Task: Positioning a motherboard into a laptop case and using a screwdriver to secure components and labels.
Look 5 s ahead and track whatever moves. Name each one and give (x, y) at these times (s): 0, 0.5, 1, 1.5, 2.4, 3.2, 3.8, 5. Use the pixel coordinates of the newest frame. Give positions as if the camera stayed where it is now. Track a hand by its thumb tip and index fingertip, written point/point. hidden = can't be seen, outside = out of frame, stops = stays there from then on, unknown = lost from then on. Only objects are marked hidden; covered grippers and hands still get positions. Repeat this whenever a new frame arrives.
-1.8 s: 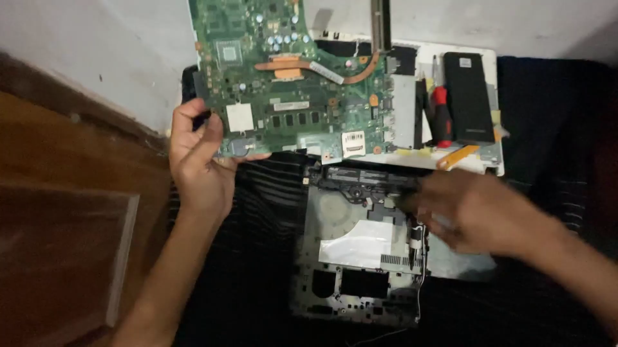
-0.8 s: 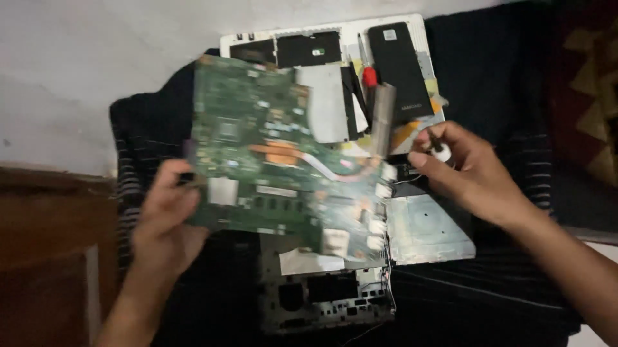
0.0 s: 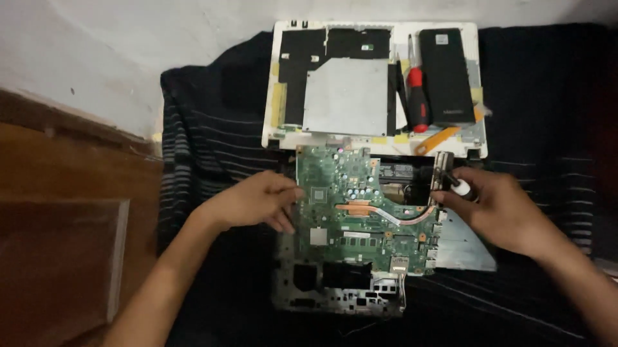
green laptop motherboard: (362, 217) (352, 223) (349, 228) (348, 227) (377, 192) (416, 139) (442, 107) (392, 168)
black and white screwdriver: (461, 187) (445, 193) (441, 197) (441, 196) (535, 167) (591, 207) (392, 263) (527, 174)
left hand: (305, 192)/(286, 210) (304, 202)/(285, 226) (292, 202)/(277, 221) (298, 197)/(276, 221) (310, 158)/(276, 172) (309, 153)/(294, 105) (387, 178)/(370, 120) (301, 159)/(297, 154)
right hand: (435, 194)/(440, 179) (424, 201)/(431, 185) (422, 208)/(430, 194) (418, 207)/(432, 192) (499, 167)/(506, 172) (512, 195)/(534, 183) (385, 255)/(374, 209) (470, 169)/(482, 152)

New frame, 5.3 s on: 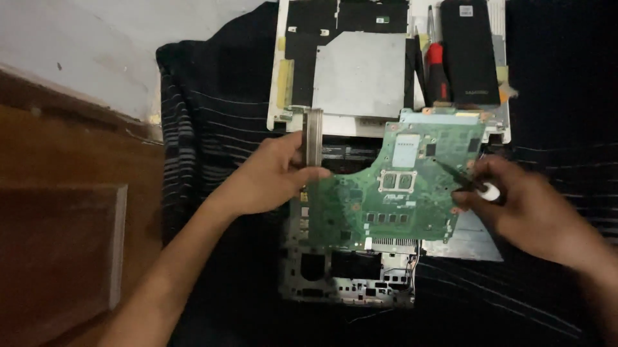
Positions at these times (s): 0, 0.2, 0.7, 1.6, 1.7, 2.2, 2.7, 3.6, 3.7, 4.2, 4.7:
green laptop motherboard: (396, 185) (387, 189) (400, 191) (423, 184) (426, 183) (413, 199) stops
black and white screwdriver: (487, 191) (469, 196) (517, 181) (571, 225) (561, 223) (564, 218) (506, 211) (508, 202) (508, 203) (509, 212) (502, 221)
left hand: (327, 173)/(327, 162) (325, 179)/(319, 171) (323, 176)/(311, 175) (326, 170)/(305, 177) (328, 166)/(305, 173) (337, 168)/(321, 168) (406, 224)/(412, 212) (410, 184)/(421, 179) (412, 186)/(423, 174) (427, 197)/(440, 173) (433, 202)/(449, 184)
right hand: (460, 198)/(463, 185) (447, 204)/(452, 193) (515, 210)/(516, 176) (542, 231)/(562, 227) (536, 232)/(555, 230) (545, 226)/(564, 216) (508, 222)/(523, 204) (522, 213)/(551, 208) (524, 218)/(557, 213) (529, 229)/(564, 232) (490, 239)/(535, 235)

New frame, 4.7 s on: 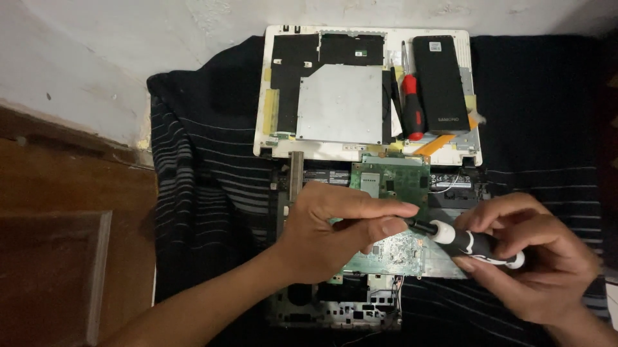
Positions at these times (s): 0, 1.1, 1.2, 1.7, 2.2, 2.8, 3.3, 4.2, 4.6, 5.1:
black and white screwdriver: (468, 242) (464, 223) (464, 223) (462, 222) (450, 223) (448, 216) (456, 218) (474, 219) stops
left hand: (399, 226)/(413, 208) (397, 220)/(412, 202) (398, 219)/(413, 201) (397, 217)/(413, 198) (394, 213)/(412, 197) (383, 202)/(402, 191) (371, 186)/(385, 197) (403, 233)/(408, 207) stops
right hand: (460, 260)/(498, 255) (475, 238)/(497, 223) (475, 239)/(497, 224) (473, 237)/(494, 222) (447, 248)/(466, 220) (461, 230)/(452, 205) (469, 235)/(469, 205) (479, 235)/(500, 209) stops

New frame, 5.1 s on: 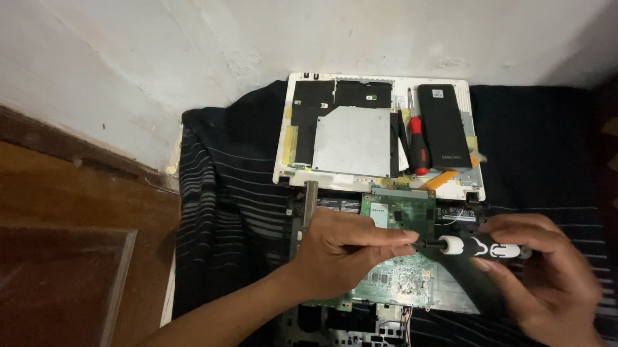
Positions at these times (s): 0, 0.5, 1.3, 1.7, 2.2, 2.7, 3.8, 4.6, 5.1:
green laptop motherboard: (388, 268) (388, 268) (388, 268) (383, 252) (378, 251) (376, 252) stops
black and white screwdriver: (473, 247) (472, 246) (507, 222) (458, 215) (443, 206) (439, 206) (424, 201) stops
left hand: (406, 256)/(412, 232) (404, 256)/(409, 232) (409, 239)/(405, 176) (382, 242)/(388, 202) (384, 242)/(384, 200) (383, 243)/(383, 201) (380, 241)/(378, 207) (371, 240)/(378, 210) (377, 241)/(381, 204)
right hand: (476, 263)/(496, 239) (481, 264)/(492, 231) (531, 239)/(554, 202) (464, 231)/(485, 196) (447, 218)/(460, 185) (442, 216)/(452, 187) (417, 202)/(426, 173) (421, 217)/(429, 197) (419, 213)/(438, 197)

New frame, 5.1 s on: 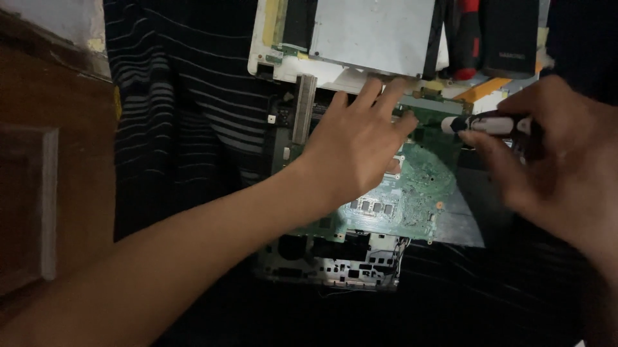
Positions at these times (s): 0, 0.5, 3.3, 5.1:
right hand: (467, 137)/(503, 116) (462, 129)/(497, 91) (497, 132)/(487, 113) (507, 132)/(509, 102)

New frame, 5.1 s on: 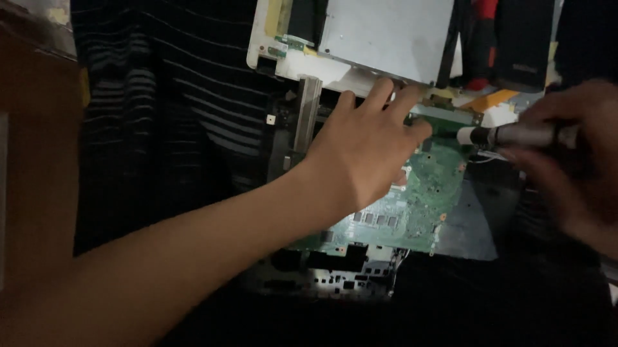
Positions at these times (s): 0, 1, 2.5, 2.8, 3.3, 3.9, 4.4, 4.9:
green laptop motherboard: (398, 196) (419, 174) (418, 183) (419, 187) (418, 192) (417, 192) (411, 191) (409, 192)
black and white screwdriver: (507, 136) hidden hidden (544, 171) (550, 174) (548, 165) (533, 163) (530, 163)
left hand: (391, 175)/(418, 130) (401, 154)/(425, 122) (391, 159)/(423, 128) (400, 173)/(425, 132) (382, 178)/(424, 139) (400, 182)/(423, 138) (390, 179)/(419, 139) (394, 181)/(417, 138)

